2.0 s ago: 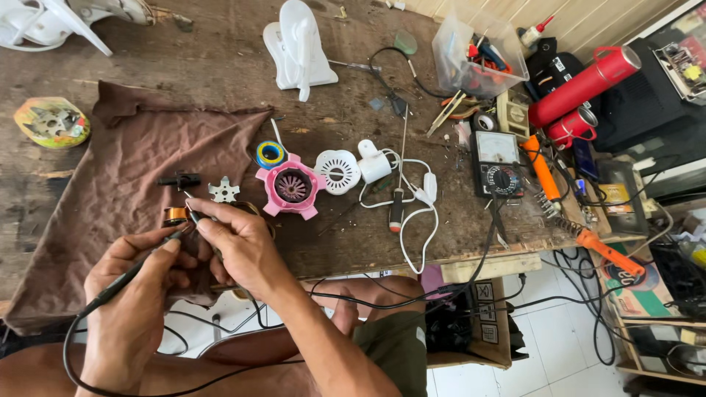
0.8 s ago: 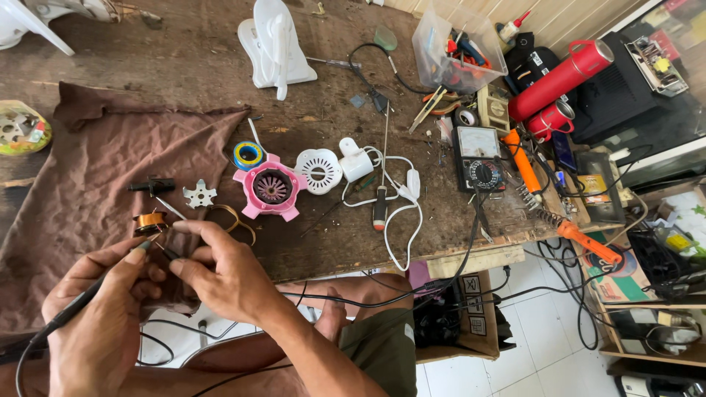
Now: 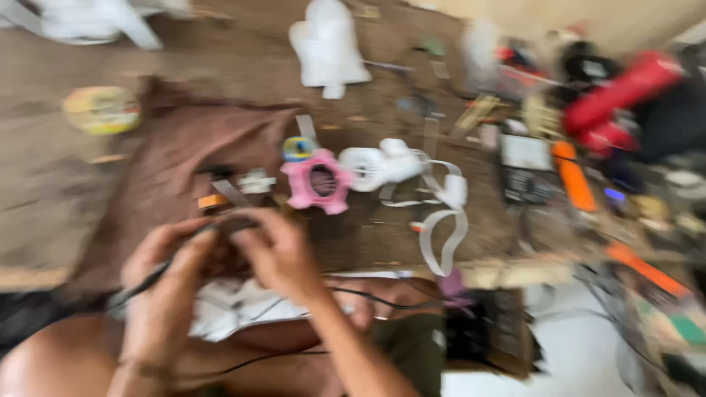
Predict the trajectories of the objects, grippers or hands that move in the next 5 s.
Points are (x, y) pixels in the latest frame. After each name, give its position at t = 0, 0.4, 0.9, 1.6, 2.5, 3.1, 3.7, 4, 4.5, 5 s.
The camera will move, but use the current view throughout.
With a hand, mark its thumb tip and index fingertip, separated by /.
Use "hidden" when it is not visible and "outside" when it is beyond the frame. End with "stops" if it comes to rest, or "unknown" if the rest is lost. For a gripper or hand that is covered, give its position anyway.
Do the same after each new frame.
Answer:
small copper wire coil: (211, 202) (211, 202) (255, 191) (285, 205) (283, 206) (274, 206) (284, 209) stops
black test probe: (154, 273) (194, 256) (229, 236) (255, 243) (245, 247) (240, 237) (255, 247) (256, 247) (248, 248) (250, 249)
gray test probe: (242, 222) (260, 210) (310, 209) (326, 215) (334, 236) (367, 221) (345, 214) (343, 215) (361, 207) (357, 202)
left hand: (208, 236)/(210, 224) (203, 216)/(197, 184) (256, 201)/(244, 186) (283, 217)/(280, 199) (285, 216)/(291, 196) (278, 213)/(284, 190) (292, 217)/(288, 199) stops
right hand: (240, 234)/(231, 215) (259, 229)/(260, 203) (282, 214)/(284, 207) (298, 214)/(304, 217) (332, 208)/(329, 182) (329, 211)/(326, 179) (306, 209)/(303, 196) (299, 208)/(298, 197) (324, 202)/(318, 192) (329, 194)/(320, 186)

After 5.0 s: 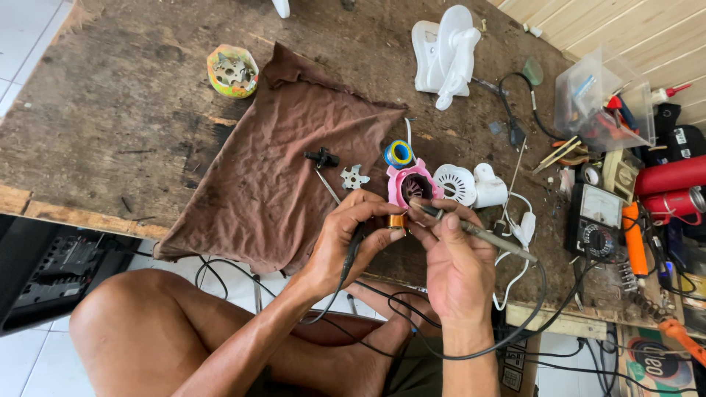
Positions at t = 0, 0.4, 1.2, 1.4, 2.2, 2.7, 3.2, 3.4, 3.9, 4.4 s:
small copper wire coil: (397, 222) (393, 219) (393, 216) (393, 214) (393, 209) (391, 204) (408, 206) (403, 206) (393, 209) (389, 208)
black test probe: (353, 249) (353, 249) (351, 247) (350, 245) (342, 236) (342, 238) (317, 225) (323, 223) (325, 218) (322, 217)
gray test probe: (477, 230) (474, 239) (472, 238) (472, 239) (468, 243) (448, 266) (445, 255) (440, 255) (433, 255) (430, 253)
left hand: (401, 233)/(401, 210) (397, 229)/(397, 205) (397, 225)/(396, 206) (397, 224)/(396, 203) (388, 217)/(392, 196) (390, 215)/(389, 201) (357, 195)/(369, 177) (372, 202)/(377, 183) (386, 203)/(385, 190) (373, 199)/(370, 190)
right hand: (449, 215)/(435, 203) (437, 223)/(427, 212) (439, 219)/(432, 204) (434, 220)/(430, 202) (429, 226)/(425, 208) (424, 229)/(427, 202) (416, 219)/(419, 198) (410, 220)/(413, 198) (401, 221)/(404, 199) (403, 220)/(404, 192)

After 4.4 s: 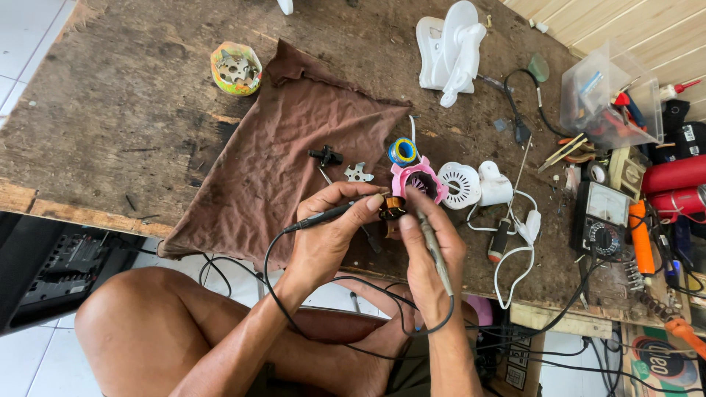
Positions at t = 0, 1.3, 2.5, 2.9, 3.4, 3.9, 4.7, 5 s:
small copper wire coil: (394, 206) (384, 202) (381, 200) stops
gray test probe: (435, 251) (436, 259) (631, 239) (643, 228) (637, 241) (616, 231) (588, 247) (588, 249)
black analog multimeter: (602, 221) (602, 221) (602, 221) (602, 221) (607, 218) (614, 211) (580, 223) (615, 219)
right hand: (407, 218)/(409, 190) (414, 235)/(407, 209) (622, 219)/(631, 217) (632, 210)/(655, 207) (626, 226)/(641, 221) (573, 219)/(623, 224) (552, 235)/(595, 221) (569, 255)/(625, 212)

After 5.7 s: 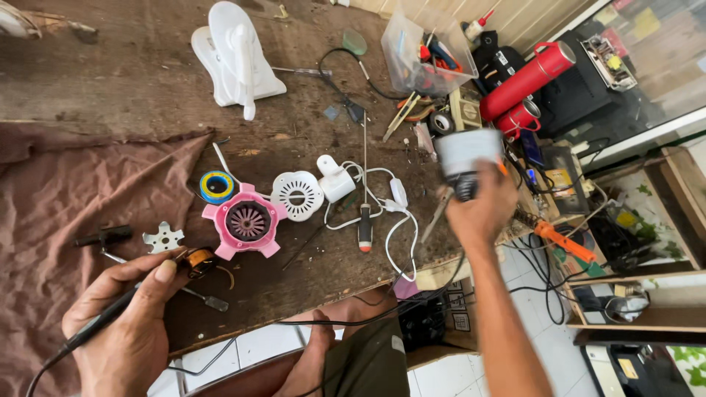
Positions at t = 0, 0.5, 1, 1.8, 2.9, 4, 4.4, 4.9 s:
small copper wire coil: (200, 261) (199, 260) (201, 262) (160, 265) (155, 284) stops
black test probe: (107, 313) (113, 310) (111, 315) (101, 339) (222, 389) (229, 388) outside (36, 334)
gray test probe: (435, 218) (382, 247) (382, 247) (382, 247) (336, 330) (313, 349) (320, 328) (289, 324)
black analog multimeter: (471, 164) (463, 168) (453, 176) (435, 193) (431, 199) stops
left hand: (168, 264)/(165, 259) (170, 262)/(164, 258) (171, 263)/(168, 259) (138, 262)/(145, 249) (271, 340)/(261, 323) (275, 346)/(249, 312) (186, 349)/(180, 333) (92, 283)/(82, 264)
right hand: (441, 187)/(475, 160) (433, 194)/(475, 163) (422, 201)/(476, 167) (441, 218)/(458, 201) (350, 354)/(334, 329) (325, 365)/(312, 342) (327, 354)/(341, 301) (281, 319)/(287, 264)

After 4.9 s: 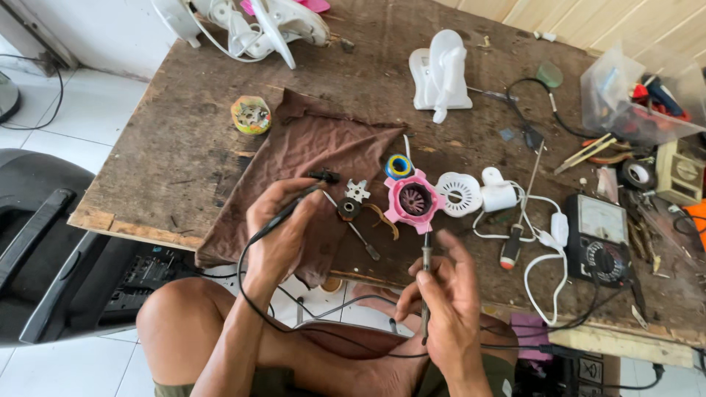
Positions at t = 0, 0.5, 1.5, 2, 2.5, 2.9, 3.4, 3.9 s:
small copper wire coil: (349, 208) (349, 208) (349, 208) (327, 236) (323, 233) (316, 233) stops
black test probe: (285, 213) (316, 231) (254, 227) (305, 297) (306, 282) (293, 280) (291, 283) (286, 290)
gray test probe: (426, 285) (405, 261) (403, 257) (391, 271) (402, 263) (381, 265) (375, 264) (373, 264)
left hand: (319, 194)/(316, 182) (346, 219)/(347, 207) (289, 207)/(283, 192) (335, 271)/(329, 258) (330, 259)/(324, 245) (315, 257)/(304, 248) (313, 258)/(303, 251) (310, 262)/(300, 254)
right hand: (423, 275)/(440, 235) (390, 245)/(403, 226) (386, 244)/(403, 212) (356, 257)/(357, 242) (369, 247)/(369, 234) (345, 248)/(341, 235) (337, 247)/(334, 234) (337, 248)/(334, 235)

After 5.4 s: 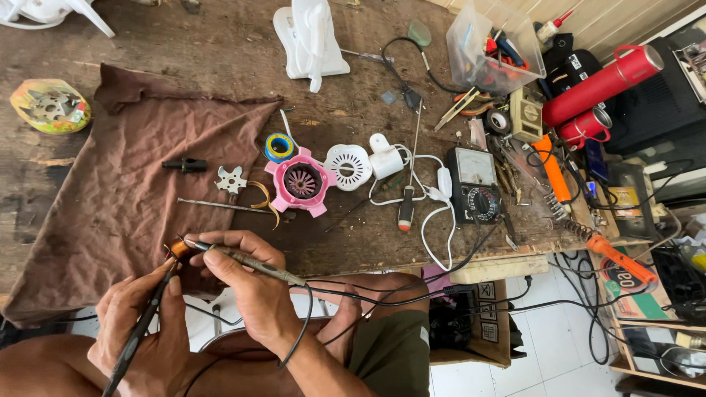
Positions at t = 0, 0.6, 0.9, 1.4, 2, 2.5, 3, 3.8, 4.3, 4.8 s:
small copper wire coil: (180, 249) (174, 251) (166, 254) (171, 247) (170, 245) (174, 245) (174, 247) (164, 250) (162, 252) (177, 247)
black test probe: (142, 324) (132, 336) (136, 329) (126, 336) (136, 323) (149, 315) (135, 329) (130, 329) (129, 328) (125, 339)
gray test probe: (248, 261) (249, 261) (238, 275) (233, 280) (249, 264) (251, 254) (245, 258) (253, 256) (250, 258) (253, 262)
left hand: (168, 272)/(162, 267) (164, 281)/(159, 271) (164, 286)/(156, 278) (163, 279)/(154, 270) (165, 278)/(158, 264) (172, 276)/(167, 270) (166, 278)/(160, 268) (159, 285)/(151, 271) (157, 280)/(146, 272) (162, 272)/(154, 264)
right hand: (208, 253)/(200, 241) (205, 251)/(196, 242) (195, 272)/(184, 263) (184, 277)/(176, 262) (197, 256)/(190, 241) (205, 245)/(199, 233) (203, 249)/(195, 237) stops

